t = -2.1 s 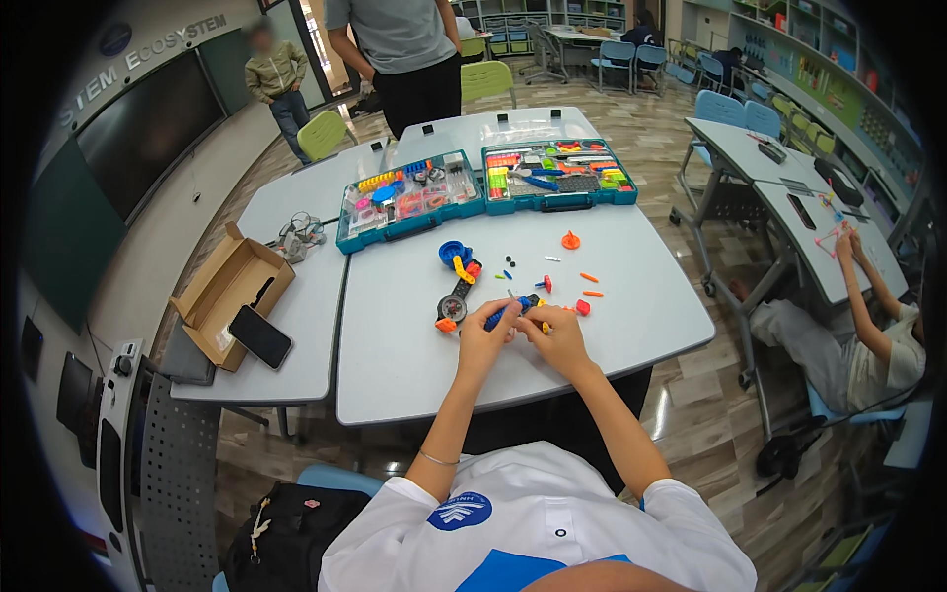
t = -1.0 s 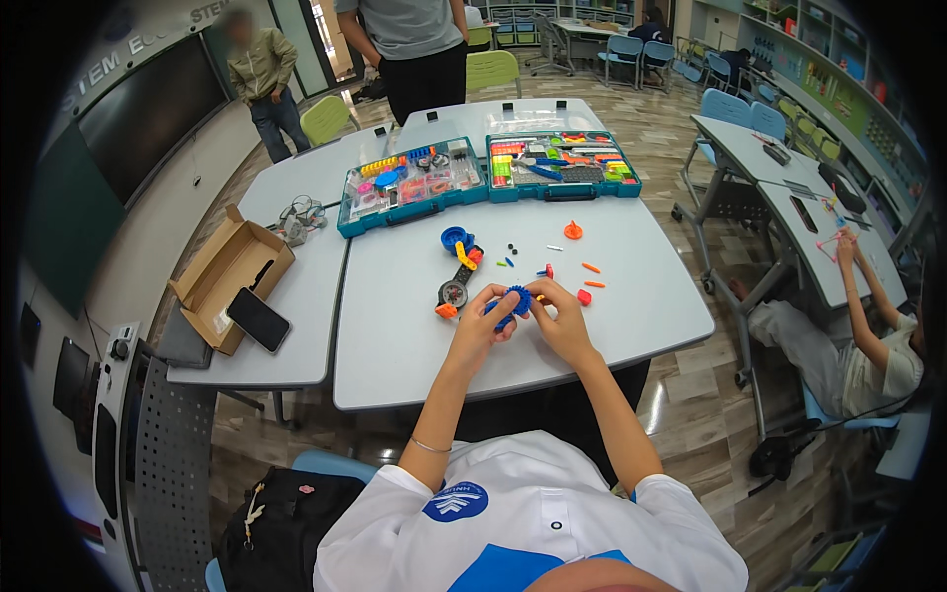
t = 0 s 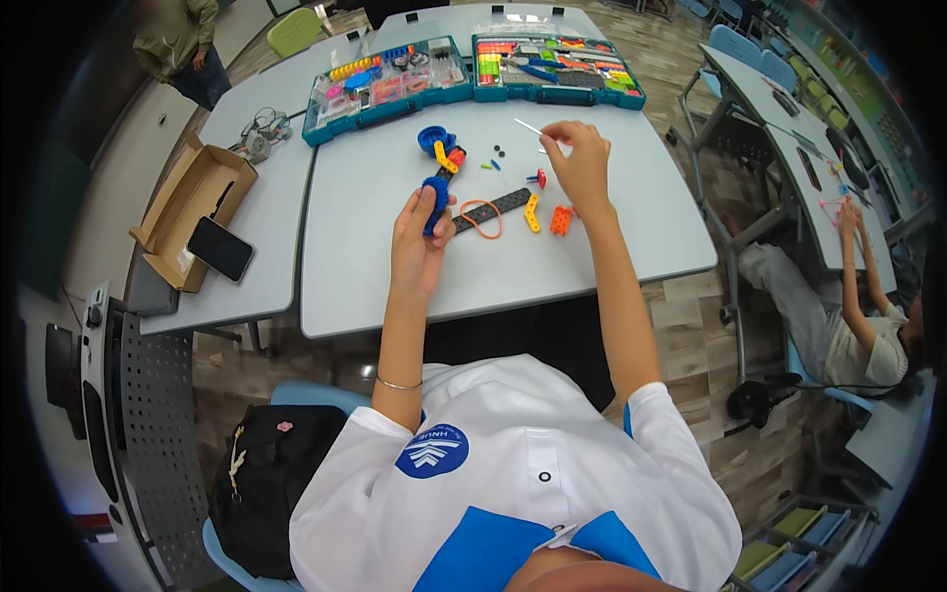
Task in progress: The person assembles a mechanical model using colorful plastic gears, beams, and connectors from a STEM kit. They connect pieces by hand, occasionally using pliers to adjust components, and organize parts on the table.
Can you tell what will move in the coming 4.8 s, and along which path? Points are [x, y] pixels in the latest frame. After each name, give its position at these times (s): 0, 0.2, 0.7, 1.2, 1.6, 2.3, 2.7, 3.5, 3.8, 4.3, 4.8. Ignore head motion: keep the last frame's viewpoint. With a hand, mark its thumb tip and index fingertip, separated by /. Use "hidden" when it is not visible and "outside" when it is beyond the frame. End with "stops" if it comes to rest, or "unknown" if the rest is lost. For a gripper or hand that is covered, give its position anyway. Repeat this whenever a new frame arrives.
thin metal axle: [528, 127] [546, 135] [541, 150] stops
blue gear: [436, 189] [446, 186] [453, 186] [458, 188] [463, 190] [519, 181] stops
blue gear: [429, 221] [438, 218] [439, 212] [445, 212] [447, 216] [448, 210] [451, 204] [453, 202] [455, 199] [460, 195] [457, 188]
left hand: [426, 188]/[441, 191] [437, 192]/[448, 186] [451, 216]/[448, 183] [454, 215]/[449, 183] [454, 209]/[452, 181] [458, 203]/[460, 184] [458, 204]/[460, 183] [456, 201]/[463, 188] [459, 203]/[459, 192] [461, 198]/[464, 185] [458, 189]/[459, 174]
right hand: [544, 139]/[543, 137] [561, 140]/[559, 139] [552, 131]/[555, 131] [478, 183]/[480, 163] [474, 197]/[472, 180] [515, 152]/[514, 143] [478, 199]/[475, 192] [474, 197]/[476, 191] [477, 195]/[482, 192] [480, 190]/[482, 193] [478, 183]/[479, 190]

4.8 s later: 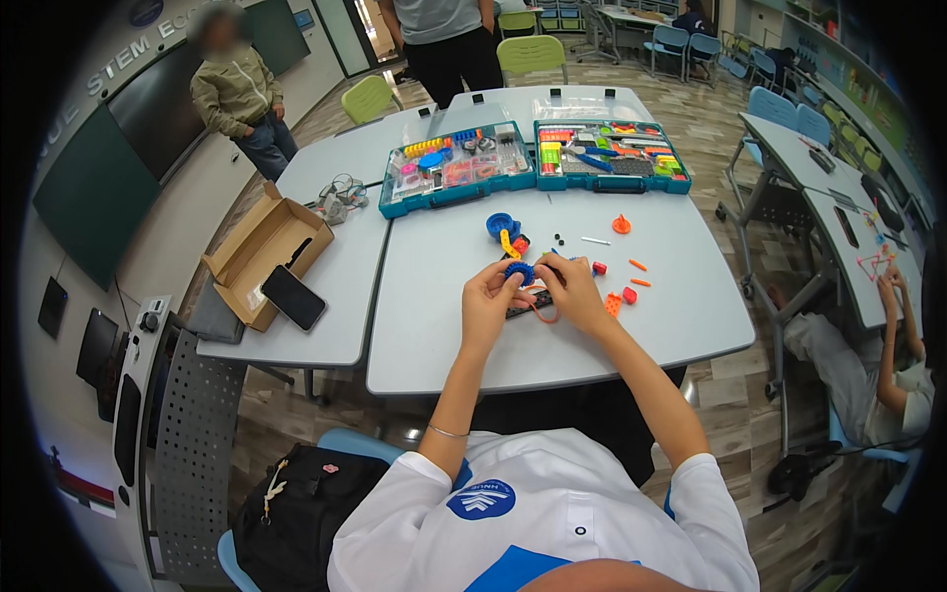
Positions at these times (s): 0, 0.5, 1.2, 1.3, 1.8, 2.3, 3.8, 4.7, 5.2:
blue gear: [518, 274] [558, 292] [548, 276] [548, 275] [537, 271] stops
short blue beam: hidden [551, 243] [579, 239] [579, 236] [560, 238] [558, 243] [589, 247] [601, 253] [601, 253]
black perforated plate: [536, 302] [536, 302] [536, 302] [536, 302] [536, 302] [536, 302] [536, 302] [562, 308] [567, 309]
left hand: [520, 275]/[520, 261] [553, 293]/[554, 282] [543, 278]/[549, 260] [543, 276]/[548, 259] [553, 241]/[559, 231] [550, 241]/[553, 234] [544, 251]/[544, 243] [544, 313]/[544, 303] [543, 315]/[539, 305]
right hand: [537, 270]/[537, 276] [561, 246]/[559, 254] [584, 242]/[583, 247] [583, 242]/[583, 247] [570, 243]/[569, 244] [566, 249]/[563, 248] [600, 249]/[602, 249] [553, 288]/[551, 284] [550, 317]/[548, 307]

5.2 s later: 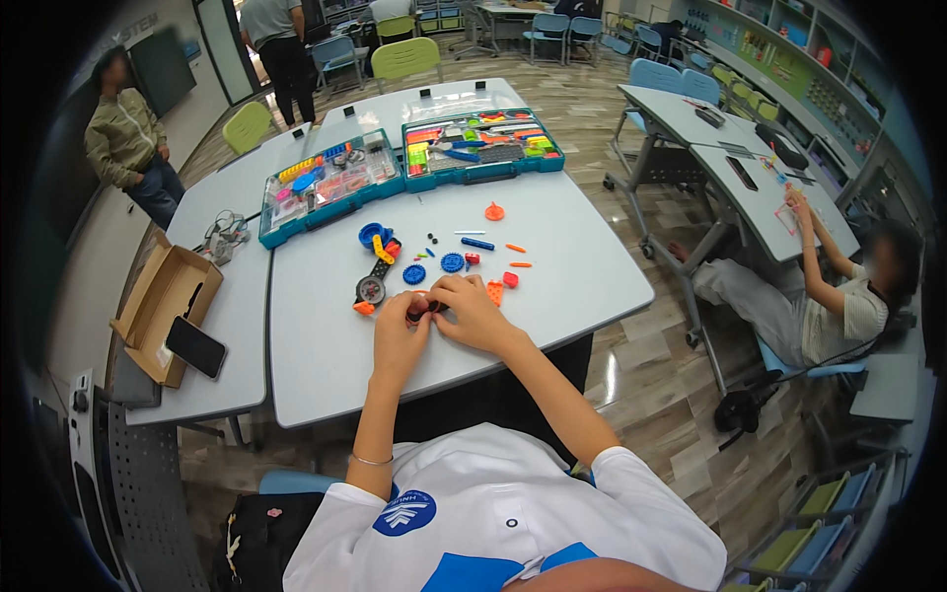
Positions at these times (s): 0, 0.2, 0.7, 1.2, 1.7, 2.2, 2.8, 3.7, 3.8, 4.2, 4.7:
black perforated plate: [429, 308] [427, 310] [425, 312] [435, 312] [429, 309] [418, 316] [423, 304] [434, 305] [434, 304] [430, 321] [333, 307]
left hand: [430, 316]/[424, 308] [432, 319]/[425, 309] [432, 321]/[427, 303] [433, 320]/[432, 310] [419, 304]/[424, 303] [415, 301]/[423, 306] [406, 300]/[405, 300] [405, 301]/[404, 301] [406, 302]/[404, 301] [426, 336]/[415, 322] [333, 318]/[323, 324]
right hand: [438, 317]/[432, 307] [436, 314]/[434, 307] [438, 297]/[439, 296] [450, 289]/[448, 273] [435, 299]/[432, 288] [431, 308]/[427, 294] [435, 385]/[420, 341] [484, 422]/[484, 422] [483, 423]/[485, 425] [488, 404]/[490, 402] [443, 244]/[446, 241]

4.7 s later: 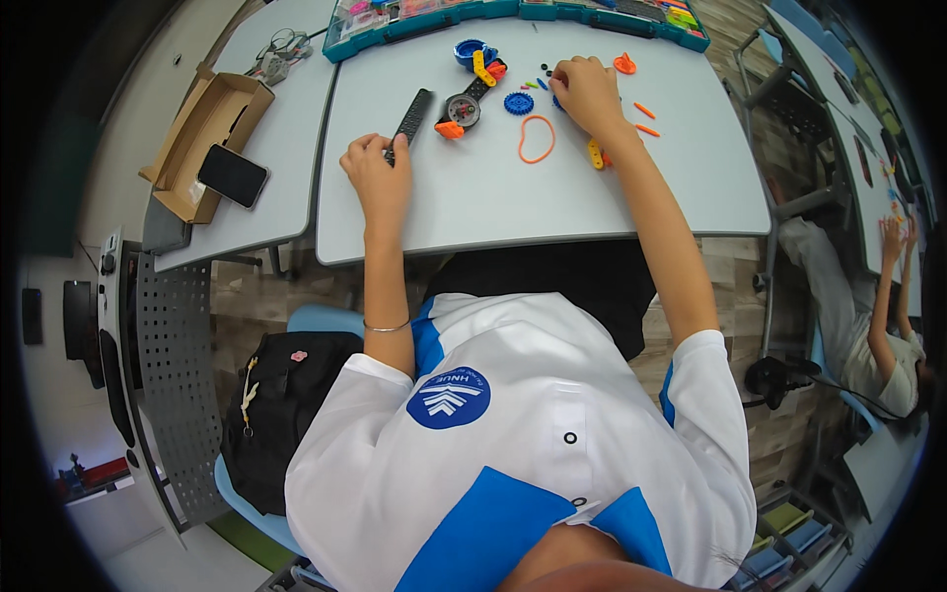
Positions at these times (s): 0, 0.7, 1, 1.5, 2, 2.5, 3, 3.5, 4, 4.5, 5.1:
black perforated plate: [476, 89] [493, 98] [478, 124] [443, 126] [490, 115] [510, 91] [509, 105] [501, 122] [516, 120] [516, 98] [532, 93]
round black motor with orange bracket: [460, 112] [509, 127] [486, 153] [465, 149] [508, 152] [517, 163] [522, 170] [520, 156] [522, 165] [519, 159] [514, 162]
yellow angled beam: [482, 68] [481, 61] [472, 86] [424, 94] [507, 78] [538, 86] [537, 93] [564, 84] hidden hidden hidden
red connector with pin: [497, 68] [490, 52] [474, 71] [428, 83] [475, 80] [524, 80] hidden hidden hidden [506, 82] [540, 77]
short orange rod: hidden [500, 58] [485, 83] [635, 82] [640, 94] [645, 108] stops
left hand: [405, 138]/[391, 145] [458, 74]/[453, 76] [456, 64]/[490, 91] [397, 73]/[447, 86] [496, 105]/[505, 84] [517, 89]/[529, 93] [512, 89]/[524, 100] [499, 85]/[507, 88] [518, 92]/[516, 83] [527, 101]/[515, 79] [538, 93]/[539, 69]
right hand: [554, 81]/[557, 80] [504, 61]/[502, 57] [489, 84]/[488, 83] [636, 83]/[634, 85] [621, 90]/[625, 87] [523, 91]/[528, 103] [523, 93]/[526, 112] [558, 85]/[569, 93] [530, 77]/[525, 73] [532, 85]/[531, 91] [556, 81]/[542, 102]

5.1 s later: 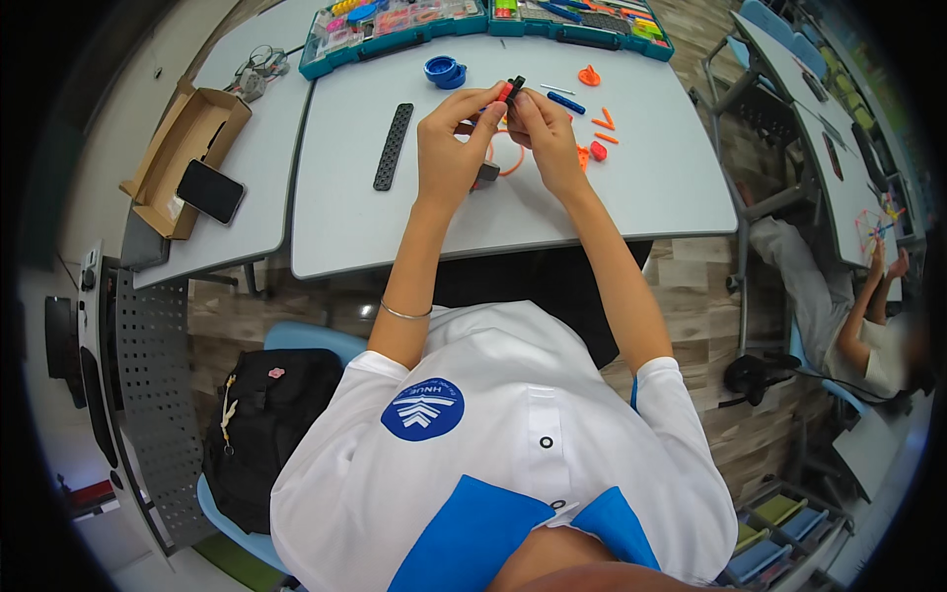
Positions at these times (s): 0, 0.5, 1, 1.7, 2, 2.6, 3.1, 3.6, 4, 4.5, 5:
black perforated plate: [497, 107] [494, 105] [497, 96] [509, 95] [511, 96] [517, 91] [514, 89] [484, 71] [443, 70] [470, 89] [491, 100]
red connector with pin: [505, 92] [509, 92] [507, 98] [523, 90] hidden hidden hidden [514, 93] [521, 108] hidden hidden
left hand: [503, 107]/[503, 83] [512, 109]/[502, 82] [490, 113]/[504, 75] [503, 105]/[509, 86] [502, 107]/[512, 84] [504, 102]/[511, 83] [502, 102]/[509, 81] [478, 83]/[484, 64] [436, 77]/[454, 90] [471, 87]/[478, 79] [500, 108]/[509, 85]
right hand: [520, 94]/[508, 116] [524, 89]/[503, 101] [501, 106]/[513, 84] [512, 94]/[516, 88] [511, 100]/[507, 98] [516, 96]/[512, 96] [514, 96]/[508, 95] [517, 95]/[507, 93] [509, 116]/[523, 103] [504, 106]/[510, 98] [519, 95]/[503, 95]

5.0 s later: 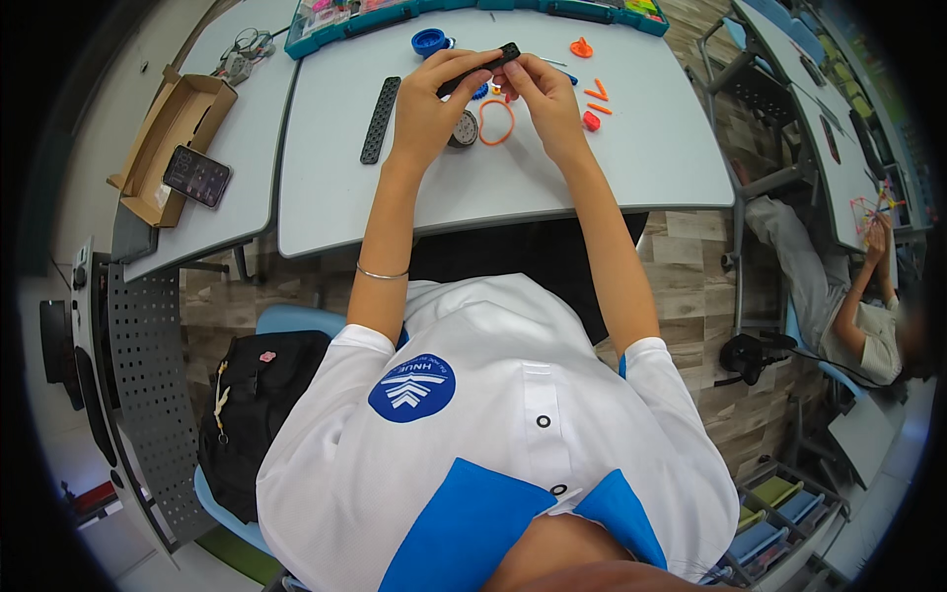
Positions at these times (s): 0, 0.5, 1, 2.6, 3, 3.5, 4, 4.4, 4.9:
black perforated plate: [479, 70] [484, 70] [416, 39] [442, 51] [416, 66] [422, 55] [409, 56] [419, 57] [411, 57]
left hand: [489, 77]/[497, 54] [487, 77]/[499, 58] [415, 46]/[412, 28] [432, 61]/[444, 81] [421, 55]/[421, 86] [430, 76]/[422, 102] [420, 80]/[418, 102] stops
right hand: [508, 64]/[492, 65] [509, 65]/[496, 67] [560, 55]/[559, 53] [428, 140]/[442, 138] [420, 151]/[433, 142] [428, 147]/[436, 143] [425, 147]/[435, 147] [420, 151]/[431, 152] [427, 145]/[433, 149]

